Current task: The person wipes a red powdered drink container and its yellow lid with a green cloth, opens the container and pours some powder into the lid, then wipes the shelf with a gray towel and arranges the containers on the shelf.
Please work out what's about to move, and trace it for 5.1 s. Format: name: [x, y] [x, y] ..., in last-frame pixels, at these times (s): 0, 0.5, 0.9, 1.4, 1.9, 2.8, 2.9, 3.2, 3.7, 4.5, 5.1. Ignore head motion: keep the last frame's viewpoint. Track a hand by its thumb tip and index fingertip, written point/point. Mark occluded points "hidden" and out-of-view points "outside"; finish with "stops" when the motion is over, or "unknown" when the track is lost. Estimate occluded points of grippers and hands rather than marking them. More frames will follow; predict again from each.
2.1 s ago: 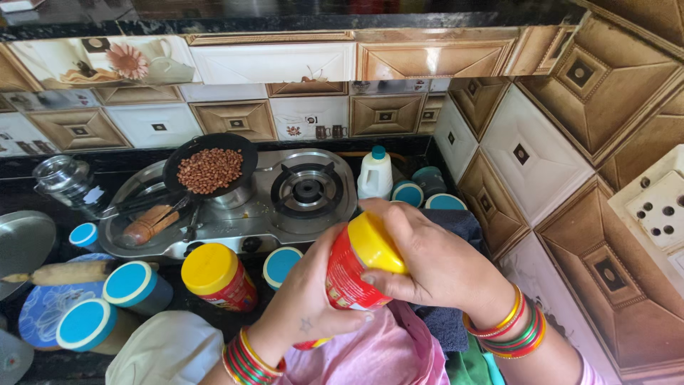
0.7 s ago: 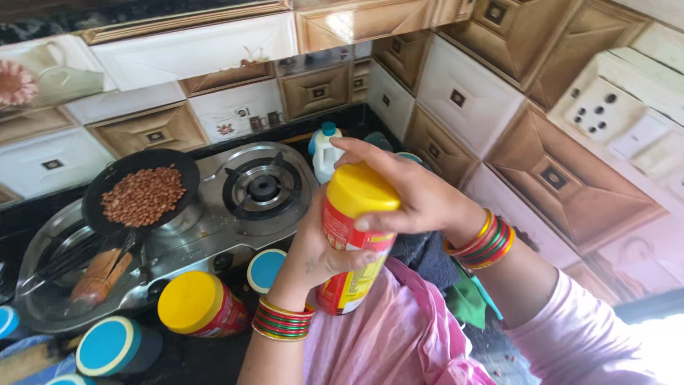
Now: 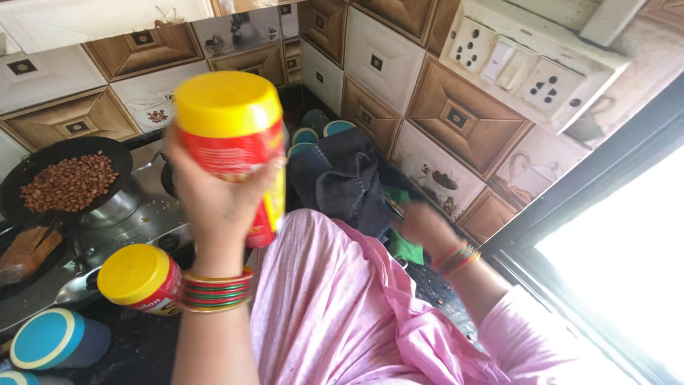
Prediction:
red drink powder container with yellow lid: [237, 155] [121, 183] [103, 160] [248, 20] outside [305, 46] [300, 50] [299, 58] [311, 67] [330, 125] [349, 108]
green cloth: [404, 237] [414, 210] [386, 126] [320, 163] [327, 127] [349, 169] [347, 169] [354, 154] [385, 146] [365, 133] [383, 158]
left hand: [280, 162]/[191, 119] [171, 187]/[25, 141] [143, 184]/[4, 130] [286, 43]/outside outside [320, 47]/[286, 16] [316, 49]/[283, 21] [308, 57]/[280, 27] [327, 76]/[296, 24] [356, 124]/[340, 81] [373, 126]/[347, 73]
right hand: [389, 225]/[401, 212] [426, 192]/[428, 186] [365, 83]/[393, 75] [330, 110]/[334, 75] [347, 59]/[331, 48] [347, 170]/[339, 151] [350, 164]/[344, 152] [374, 115]/[375, 115] [418, 52]/[408, 67] [342, 72]/[332, 64] [370, 48]/[375, 70]

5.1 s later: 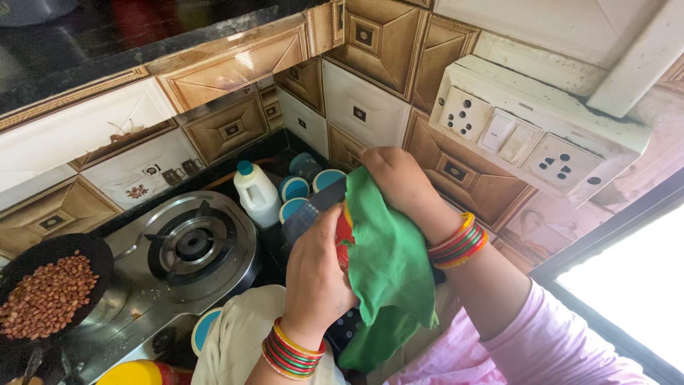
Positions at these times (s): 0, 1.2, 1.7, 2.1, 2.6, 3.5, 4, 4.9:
red drink powder container with yellow lid: [344, 244] [297, 242] [304, 257] [306, 272] [309, 252] [334, 229] [336, 184] outside
green cloth: [387, 262] [348, 316] [351, 301] [356, 301] [349, 303] [352, 300] [352, 251] [296, 153]
left hand: [374, 258]/[335, 205] [332, 253]/[268, 192] [342, 264]/[274, 190] [292, 287]/[284, 204] [292, 241]/[293, 210] [294, 193]/[295, 184] [361, 170]/[321, 134] outside
right hand: [354, 153]/[362, 167] [306, 240]/[291, 188] [323, 186]/[301, 173] [341, 169]/[302, 164] [343, 186]/[321, 159] [382, 166]/[349, 170] [374, 136]/[355, 146] [322, 85]/[300, 88]

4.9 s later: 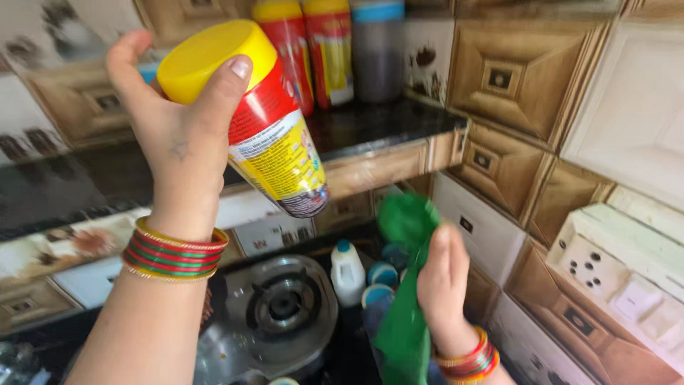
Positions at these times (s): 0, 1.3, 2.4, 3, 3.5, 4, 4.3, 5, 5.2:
red drink powder container with yellow lid: [254, 120] [73, 141] [182, 177] [178, 156] [211, 166] [168, 209] [195, 220] [239, 187] [233, 194]
green cloth: [406, 283] [179, 271] [267, 321] [245, 378] [291, 322] [274, 354] [301, 375] [282, 376] [294, 319]
left hand: [234, 79]/[151, 37] [105, 141]/[3, 122] [215, 231]/[240, 195] [216, 204]/[196, 172] [211, 228]/[258, 192] [202, 229]/[172, 172] [156, 264]/[194, 189] [266, 229]/[214, 175] [247, 270]/[239, 194]
right hand: [443, 230]/[420, 224] [89, 114]/[104, 69] [164, 115]/[163, 106] [184, 266]/[229, 175] [243, 136]/[267, 98] [229, 230]/[265, 188] [323, 228]/[290, 242] [242, 231]/[301, 163] [268, 127]/[280, 78]

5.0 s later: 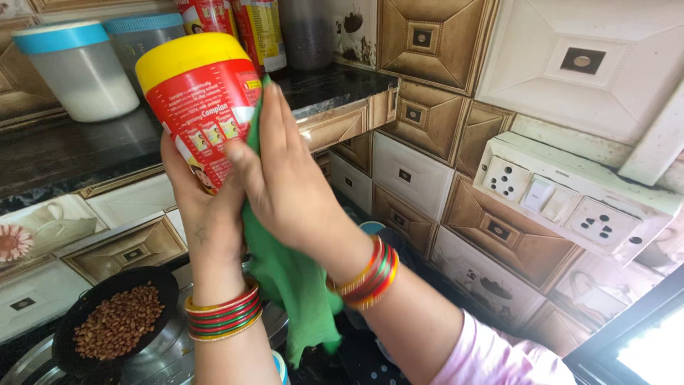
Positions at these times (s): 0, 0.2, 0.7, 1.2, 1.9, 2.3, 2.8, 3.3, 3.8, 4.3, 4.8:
red drink powder container with yellow lid: [212, 123] [210, 125] [243, 153] [244, 178] [186, 192] [192, 164] [217, 161] [291, 210] [283, 211] [306, 216] [370, 245]
green cloth: [289, 273] [286, 234] [334, 318] [345, 256] [325, 293] [346, 346] [380, 298] [386, 306] [392, 289] [378, 334] [440, 248]
left hand: [248, 157]/[179, 116] [239, 191]/[211, 132] [255, 176]/[182, 133] [216, 179]/[239, 155] [172, 205]/[200, 167] [217, 198]/[227, 171] [276, 199]/[177, 173] [311, 222]/[255, 188] [300, 217]/[262, 193] [320, 220]/[290, 199] [381, 276]/[350, 201]
right hand: [233, 149]/[275, 87] [247, 46]/[241, 10] [320, 195]/[290, 176] [292, 254]/[340, 198] [273, 243]/[307, 179] [308, 250]/[300, 220] [402, 218]/[371, 210] [390, 199]/[385, 205] [409, 259]/[394, 255] [390, 304]/[374, 301] [440, 212]/[433, 201]

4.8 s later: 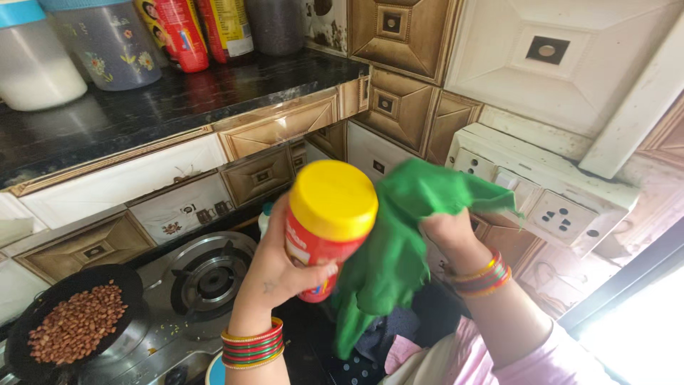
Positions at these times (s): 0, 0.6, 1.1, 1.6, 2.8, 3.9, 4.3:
red drink powder container with yellow lid: [324, 233] [350, 265] [367, 261] [354, 260] [352, 261] [364, 271] [364, 268]
green cloth: [401, 235] [391, 277] [409, 282] [404, 278] [403, 281] [390, 259] [398, 285]
left hand: [333, 266]/[305, 187] [378, 285]/[334, 237] [383, 297]/[358, 229] [370, 286]/[349, 231] [364, 285]/[343, 229] [386, 294]/[354, 234] [378, 308]/[339, 241]
right hand: [401, 198]/[395, 187] [364, 290]/[362, 260] [397, 286]/[389, 271] [399, 277]/[384, 260] [394, 277]/[376, 263] [375, 252]/[363, 240] [399, 267]/[396, 259]

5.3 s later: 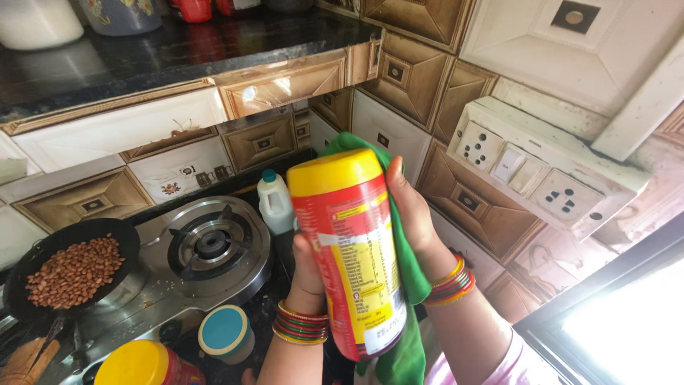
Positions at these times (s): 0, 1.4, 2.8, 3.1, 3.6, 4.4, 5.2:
red drink powder container with yellow lid: [351, 255] [287, 214] [264, 186] [254, 187] [307, 171] [360, 237] [356, 237]
green cloth: [406, 267] [339, 233] [380, 234] [354, 304] [372, 331] [400, 224] [381, 235]
left hand: [296, 236]/[354, 204] [314, 215]/[258, 169] [290, 225]/[296, 198] [306, 218]/[294, 199] [359, 235]/[304, 185] [385, 270]/[329, 186] [380, 268]/[328, 196]
right hand: [401, 169]/[354, 166] [343, 188]/[310, 158] [325, 262]/[318, 227] [328, 271]/[321, 235] [370, 277]/[348, 271] [423, 190]/[381, 174] [351, 240]/[357, 203]

